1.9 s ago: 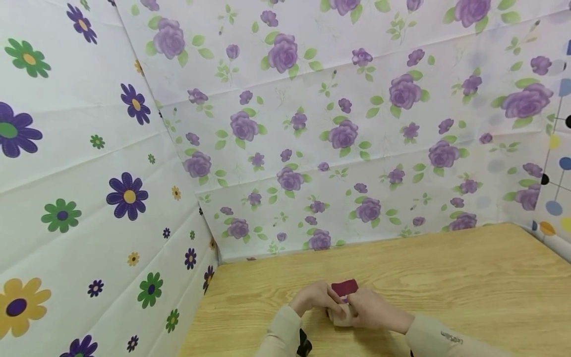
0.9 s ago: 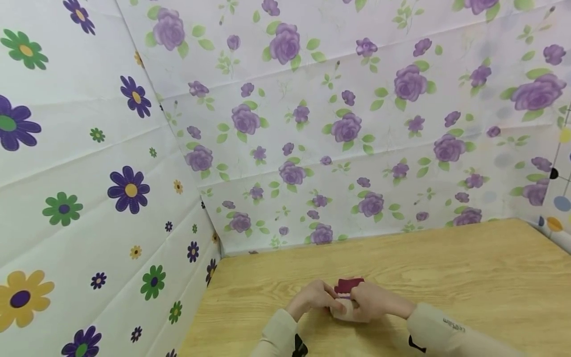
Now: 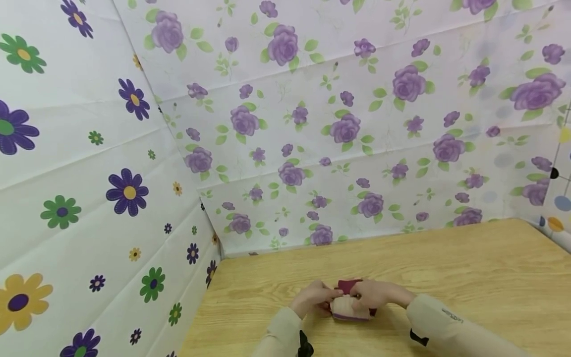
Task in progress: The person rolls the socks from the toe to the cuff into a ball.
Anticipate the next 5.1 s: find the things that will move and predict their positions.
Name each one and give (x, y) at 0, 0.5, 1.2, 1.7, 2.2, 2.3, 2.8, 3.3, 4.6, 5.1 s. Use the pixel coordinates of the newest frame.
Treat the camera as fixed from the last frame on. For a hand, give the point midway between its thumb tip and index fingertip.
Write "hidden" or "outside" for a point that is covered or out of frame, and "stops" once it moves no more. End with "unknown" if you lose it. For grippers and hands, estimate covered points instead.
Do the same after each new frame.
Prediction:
maroon and beige striped socks: (351, 300) (350, 300) (351, 299) (355, 298) (353, 295) (352, 296) (350, 298) (354, 295) (346, 282) (343, 267)
left hand: (336, 294) (330, 298) (333, 288) (342, 302) (341, 297) (341, 296) (340, 295) (344, 291) (339, 267) (338, 256)
right hand: (348, 302) (353, 299) (350, 296) (349, 290) (348, 276) (346, 282) (348, 293) (345, 286) (344, 283) (342, 265)

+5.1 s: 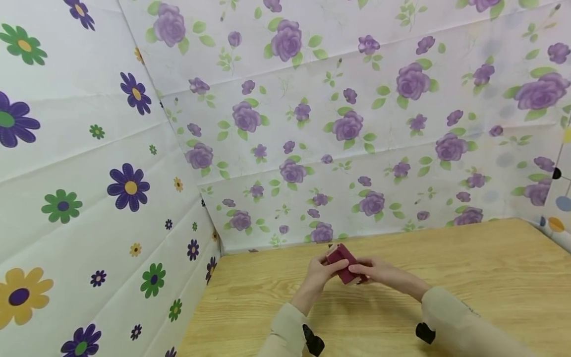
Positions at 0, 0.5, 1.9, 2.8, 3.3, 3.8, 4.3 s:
maroon and beige striped socks: (344, 265) (344, 268) (344, 269) (357, 281) (366, 284) (358, 272) (346, 258)
left hand: (339, 254) (339, 254) (340, 259) (352, 277) (358, 278) (352, 263) (338, 251)
right hand: (343, 263) (341, 252) (346, 257) (348, 251) (353, 264) (354, 250) (355, 246)

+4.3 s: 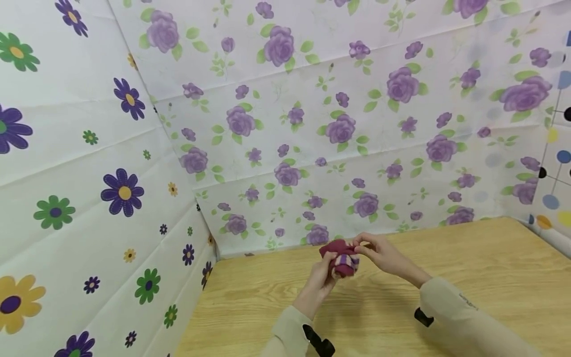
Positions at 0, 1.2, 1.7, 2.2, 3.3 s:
left hand: (333, 252) (335, 251) (343, 266) (336, 262) (335, 252)
right hand: (349, 247) (355, 248) (350, 253) (346, 257) (342, 267)

